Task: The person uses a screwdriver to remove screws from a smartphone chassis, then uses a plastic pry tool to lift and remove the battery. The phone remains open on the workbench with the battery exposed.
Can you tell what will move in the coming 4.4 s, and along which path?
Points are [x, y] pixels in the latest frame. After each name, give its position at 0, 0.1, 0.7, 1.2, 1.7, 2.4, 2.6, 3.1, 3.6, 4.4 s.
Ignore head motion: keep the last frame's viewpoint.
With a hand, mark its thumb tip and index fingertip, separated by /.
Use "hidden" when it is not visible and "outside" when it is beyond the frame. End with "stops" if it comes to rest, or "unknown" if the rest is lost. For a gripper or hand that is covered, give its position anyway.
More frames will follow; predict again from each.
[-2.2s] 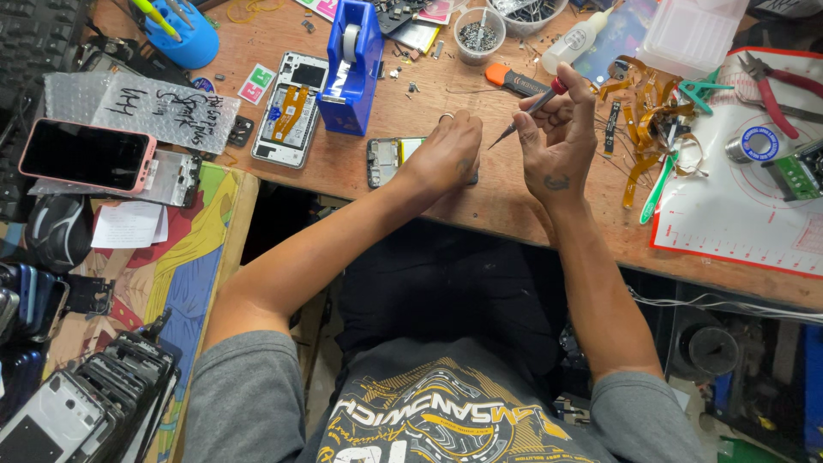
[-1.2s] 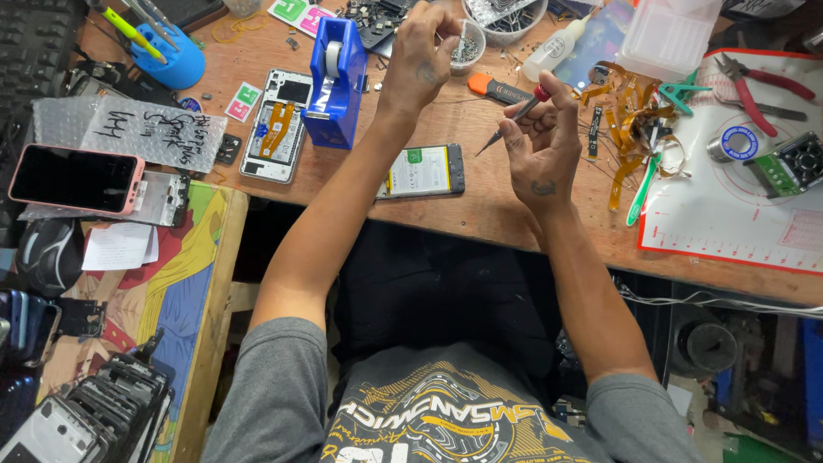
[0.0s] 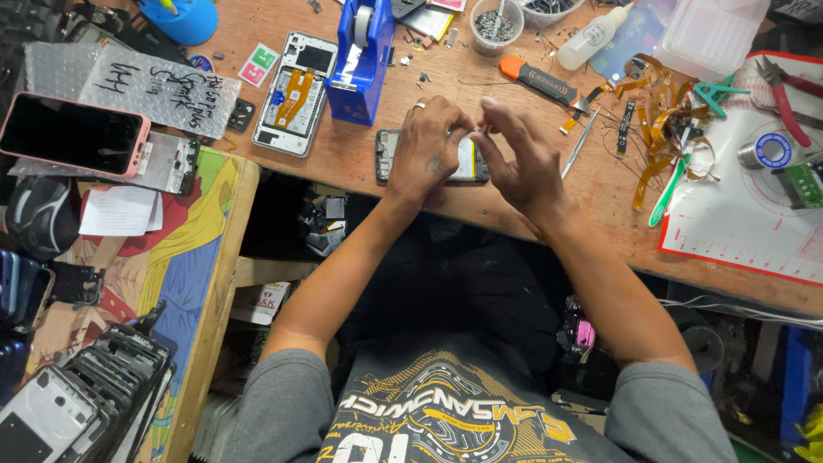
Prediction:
red-capped precision screwdriver: [486, 126] [477, 126] [487, 121] [486, 126] [489, 127] [484, 144] [483, 132] [477, 134] [479, 135] [486, 122]
left hand: [467, 130]/[468, 127] [462, 133]/[466, 128] [467, 130]/[466, 126] [465, 130]/[466, 127] [464, 131]/[465, 130] [492, 153]/[501, 128] [484, 152]/[498, 133] [488, 147]/[501, 135] [488, 148]/[501, 135] [473, 144]/[496, 129]
right hand: [473, 135]/[486, 99] [461, 142]/[473, 101] [474, 130]/[490, 96] [467, 132]/[489, 94] [472, 139]/[492, 101] [453, 144]/[495, 89] [375, 399]/[335, 356] [445, 433]/[421, 402] [442, 430]/[426, 420] [476, 145]/[500, 101]

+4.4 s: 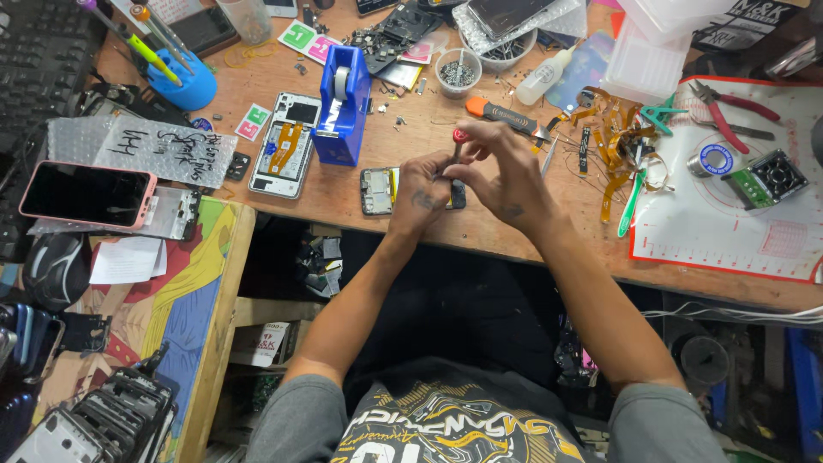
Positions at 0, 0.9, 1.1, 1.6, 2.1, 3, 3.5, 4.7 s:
red-capped precision screwdriver: [457, 152] [465, 159] [464, 154] [472, 150] [470, 153] [473, 150] [483, 141] [503, 127]
left hand: [449, 172]/[469, 158] [458, 180]/[453, 159] [453, 177]/[452, 149] [415, 157]/[427, 142] [415, 161]/[429, 146] [454, 189]/[452, 174] [463, 185]/[456, 178] [444, 85]/[453, 79]
right hand: [448, 171]/[463, 132] [448, 166]/[463, 130] [456, 166]/[465, 125] [466, 160]/[475, 119] [459, 162]/[475, 125] [463, 158]/[476, 119] [480, 143]/[500, 107] [499, 125]/[523, 91]

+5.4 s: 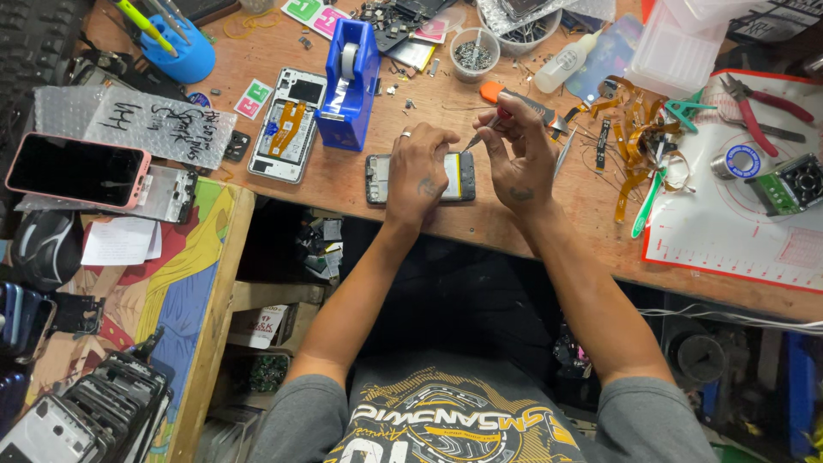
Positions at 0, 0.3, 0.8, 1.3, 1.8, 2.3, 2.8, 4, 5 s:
left hand: [446, 144]/[456, 139] [446, 144]/[456, 139] [446, 144]/[456, 139] [446, 145]/[453, 141] [450, 145]/[455, 142] [450, 147]/[458, 141] [448, 148]/[457, 141] [457, 155]/[458, 149] [463, 161]/[458, 152]
right hand: [480, 133]/[499, 101] [480, 135]/[498, 103] [477, 136]/[495, 104] [452, 139]/[473, 96] [461, 141]/[472, 97] [467, 137]/[476, 95] [467, 138]/[478, 97] [458, 148]/[479, 106] [467, 142]/[483, 106]

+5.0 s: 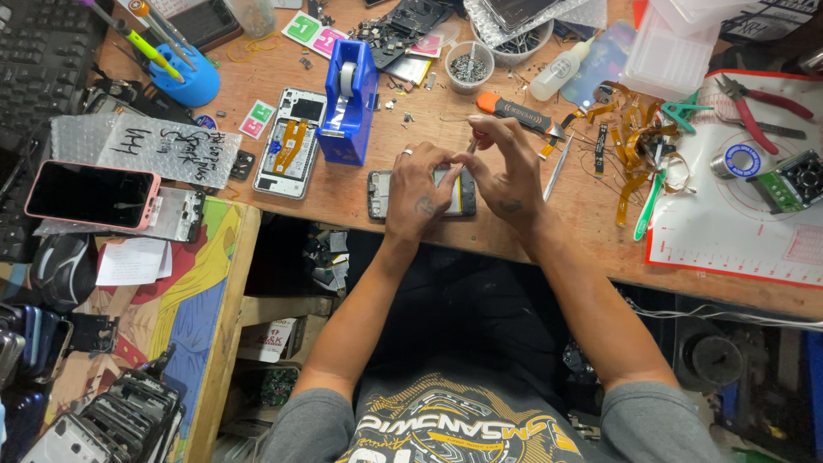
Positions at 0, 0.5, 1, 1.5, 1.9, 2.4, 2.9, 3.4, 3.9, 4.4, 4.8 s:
red-capped precision screwdriver: [472, 147] [482, 139] [477, 140] [485, 141] [520, 125] [523, 124] [491, 141] [486, 144] stops
left hand: [461, 170]/[456, 161] [456, 166]/[459, 156] [463, 168]/[460, 160] [468, 171]/[464, 166] [466, 149]/[453, 150] [464, 57]/[471, 50] [455, 155]/[466, 145] [454, 156]/[466, 148] [454, 156]/[466, 148] [465, 168]/[469, 160] [471, 176]/[468, 168]
right hand: [464, 152]/[477, 117] [476, 140]/[492, 100] [468, 155]/[485, 107] [480, 141]/[498, 106] [525, 121]/[557, 86] [523, 124]/[554, 88] [487, 139]/[506, 104] [483, 141]/[498, 107] [469, 155]/[477, 122] [485, 145]/[493, 115] [480, 148]/[489, 116]

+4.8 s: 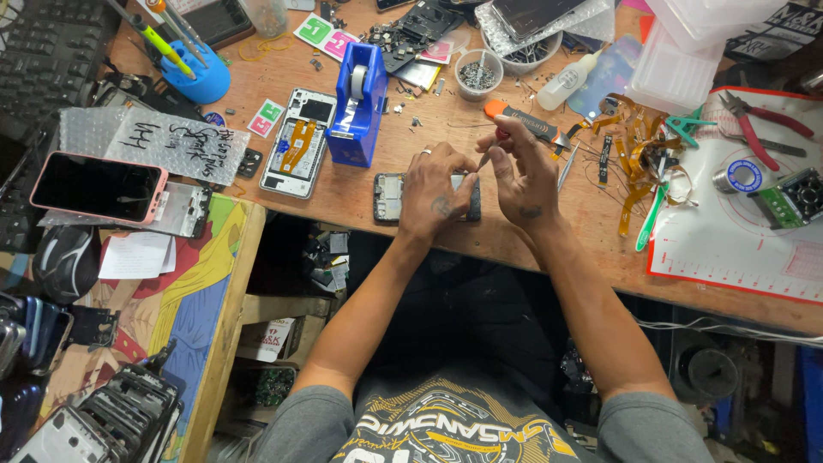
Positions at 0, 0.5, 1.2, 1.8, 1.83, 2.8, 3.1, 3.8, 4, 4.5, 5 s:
red-capped precision screwdriver: [490, 152] [487, 154] [489, 151] [493, 152] [494, 152] [509, 152] [533, 143] [517, 154] [509, 156] stops
left hand: [476, 179]/[473, 171] [476, 177]/[476, 167] [485, 192]/[473, 167] [481, 189]/[473, 171] [481, 188]/[472, 171] [480, 181]/[474, 173] [477, 171]/[472, 171] [460, 64]/[465, 60] [430, 110]/[440, 100] [413, 156]/[421, 142] [397, 152]/[407, 135]
right hand: [487, 151]/[496, 120] [480, 161]/[494, 134] [481, 159]/[497, 127] [489, 152]/[502, 119] [487, 155]/[502, 120] [500, 146]/[523, 113] [525, 129]/[550, 96] [494, 154]/[499, 122] [493, 156]/[494, 126] [457, 189]/[454, 165] [441, 185]/[435, 171]

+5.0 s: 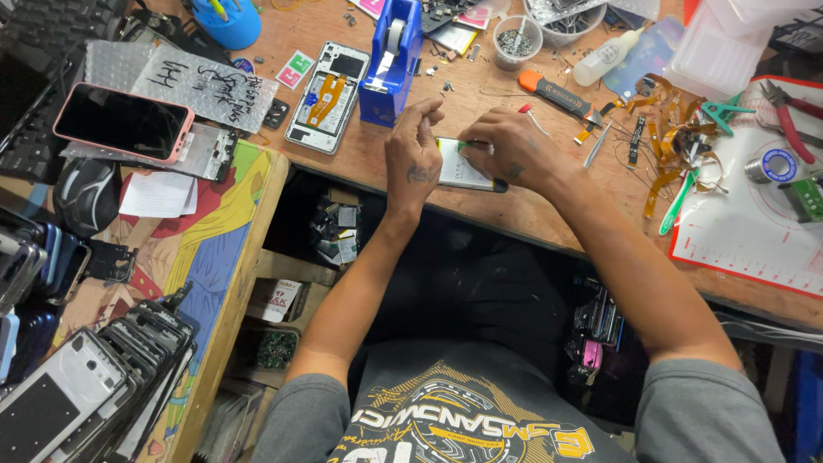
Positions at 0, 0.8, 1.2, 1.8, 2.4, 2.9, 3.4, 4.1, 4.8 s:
open phone chassis with white battery and green tab: [454, 165] [452, 167] [454, 168] [454, 167] [452, 168] [465, 152] [471, 122] [479, 121] [477, 117]
left hand: [425, 116]/[437, 99] [426, 120]/[438, 104] [428, 122]/[440, 105] [428, 124]/[439, 108] [428, 124]/[439, 108] [425, 127]/[420, 108] [476, 112]/[494, 111] [488, 120]/[494, 109] [486, 115]/[500, 88]
right hand: [466, 156]/[461, 141] [468, 155]/[466, 149] [462, 156]/[465, 151] [470, 154]/[469, 150] [469, 166]/[471, 155] [496, 144]/[499, 140] [500, 129]/[499, 123] [503, 128]/[509, 133] [510, 121]/[516, 122]

